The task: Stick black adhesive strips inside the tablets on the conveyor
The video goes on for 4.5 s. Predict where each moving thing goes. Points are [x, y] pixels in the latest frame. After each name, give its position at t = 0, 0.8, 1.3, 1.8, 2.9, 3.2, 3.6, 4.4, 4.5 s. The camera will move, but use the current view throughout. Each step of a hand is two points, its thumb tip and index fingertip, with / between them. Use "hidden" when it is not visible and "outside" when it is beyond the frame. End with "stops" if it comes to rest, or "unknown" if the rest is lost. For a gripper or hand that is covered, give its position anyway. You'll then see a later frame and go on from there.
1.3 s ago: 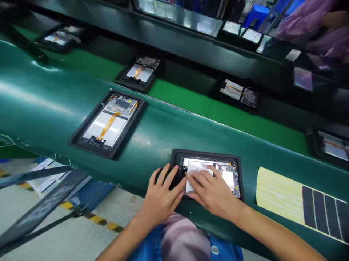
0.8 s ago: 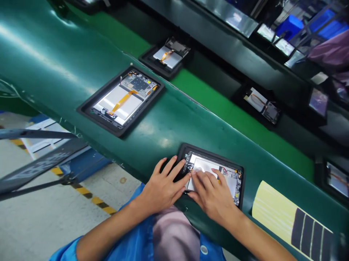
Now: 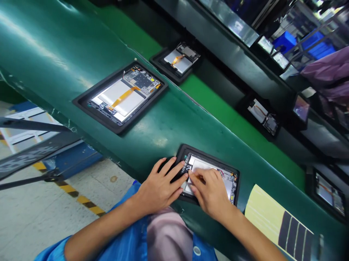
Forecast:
black adhesive strip: hidden hidden hidden hidden [281, 219] [281, 219] [285, 222] outside outside
right hand: [193, 184]/[189, 174] [192, 170]/[191, 169] [230, 196]/[225, 190] [278, 234]/[278, 223] [289, 220]/[280, 216] [288, 217]/[282, 218] [292, 224]/[285, 223] outside outside

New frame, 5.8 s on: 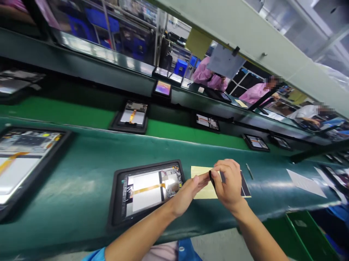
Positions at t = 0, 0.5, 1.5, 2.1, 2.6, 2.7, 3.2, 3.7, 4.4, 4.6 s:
black adhesive strip: [211, 176] [186, 174] [131, 182] [96, 191] [89, 191] [85, 191] [105, 208] [118, 211] [128, 204] [125, 203]
black adhesive strip: hidden [187, 177] [172, 170] [155, 185] [139, 199] [136, 202] [130, 192] [132, 194] [129, 193] [128, 194]
left hand: [199, 174]/[216, 176] [188, 175]/[185, 190] [131, 190]/[147, 174] [89, 215]/[118, 181] [79, 207]/[111, 177] [80, 201]/[106, 176] [108, 215]/[115, 197] [119, 218]/[126, 199] [130, 215]/[133, 202] [128, 206]/[130, 192]
right hand: [216, 169]/[213, 173] [190, 162]/[188, 166] [178, 165]/[176, 170] [131, 213]/[133, 213] [134, 206]/[134, 210] [139, 195]/[139, 200] [133, 195]/[134, 198] [135, 189]/[135, 192] [137, 188]/[137, 181] [149, 198]/[146, 191]

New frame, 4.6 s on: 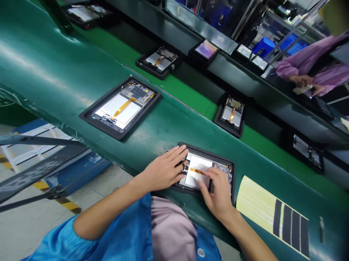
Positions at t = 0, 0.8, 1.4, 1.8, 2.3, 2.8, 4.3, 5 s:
open tablet in black tray: [204, 173] [190, 124] [220, 114] stops
open tablet in black tray: [232, 115] [232, 115] [248, 115] [251, 119] [236, 151] [219, 151] [201, 176] [201, 176]
black adhesive strip: [182, 171] [131, 156] [156, 156] [160, 156] [158, 151] [161, 147] [173, 176] [173, 177]
left hand: [184, 175]/[187, 164] [139, 161]/[146, 153] [166, 160]/[168, 155] [171, 160]/[173, 156] [169, 156]/[168, 152] [170, 154]/[169, 151] [173, 183]/[178, 172] [174, 183]/[177, 171]
right hand: [202, 181]/[203, 174] [187, 146]/[188, 144] [232, 131]/[231, 128] [248, 135]/[246, 137] [219, 173]/[213, 164] [217, 169]/[216, 169] [187, 174]/[183, 174] [187, 176]/[179, 172]

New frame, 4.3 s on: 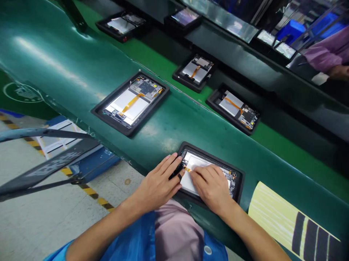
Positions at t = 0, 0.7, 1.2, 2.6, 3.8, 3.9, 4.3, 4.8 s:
left hand: [179, 183]/[184, 172] [180, 183]/[183, 171] [178, 183]/[181, 171] [178, 184]/[180, 171] [172, 182]/[175, 178] [172, 182]/[176, 179] [173, 188]/[180, 179] [165, 181]/[171, 173]
right hand: [194, 175]/[190, 174] [194, 178]/[185, 172] [195, 176]/[185, 171] [184, 165]/[188, 167] [175, 181]/[175, 178] [175, 182]/[176, 180] [178, 179]/[181, 182] [187, 173]/[187, 177]

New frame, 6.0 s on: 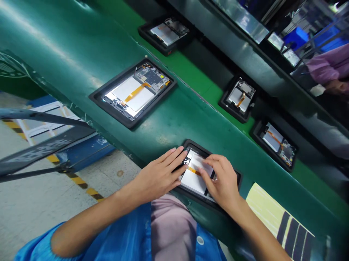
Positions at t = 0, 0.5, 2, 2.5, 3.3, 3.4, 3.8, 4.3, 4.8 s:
open tablet in black tray: [207, 174] [209, 177] [218, 138] [235, 80] [242, 90] stops
open tablet in black tray: [239, 98] [239, 98] [239, 98] [239, 98] [253, 129] [250, 135] [235, 138] [231, 139] [222, 150]
black adhesive strip: hidden hidden [142, 151] [134, 152] [142, 146] [142, 146] [142, 153] [139, 153] [173, 141]
left hand: [181, 180]/[188, 166] [176, 171]/[185, 162] [152, 156]/[159, 154] [145, 159]/[152, 156] [151, 153]/[155, 149] [150, 152]/[155, 149] [152, 159]/[156, 156] [151, 159]/[155, 156] [180, 149]/[182, 149]
right hand: [201, 169]/[201, 163] [211, 210]/[210, 203] [212, 165]/[213, 165] [225, 113]/[227, 104] [257, 147]/[258, 147] [252, 152]/[253, 152] [216, 147]/[214, 145] [231, 159]/[234, 152] [222, 173]/[223, 173]

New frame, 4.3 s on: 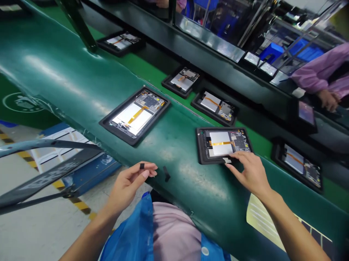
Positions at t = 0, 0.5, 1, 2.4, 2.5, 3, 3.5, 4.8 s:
open tablet in black tray: [225, 145] [219, 156] [219, 173] [215, 173] stops
black adhesive strip: [142, 166] [170, 153] [191, 160] hidden hidden hidden hidden hidden
left hand: [152, 170]/[156, 168] [176, 159]/[179, 159] [192, 160]/[194, 159] [191, 172]/[198, 163] [191, 172]/[198, 163] [191, 172]/[199, 163] [190, 172]/[198, 163] [191, 169]/[200, 163]
right hand: [227, 164]/[229, 157] [220, 178]/[221, 179] [200, 180]/[201, 167] [199, 180]/[200, 166] [200, 178]/[201, 165] [201, 177]/[200, 164] [201, 176]/[198, 164] [203, 158]/[202, 160]

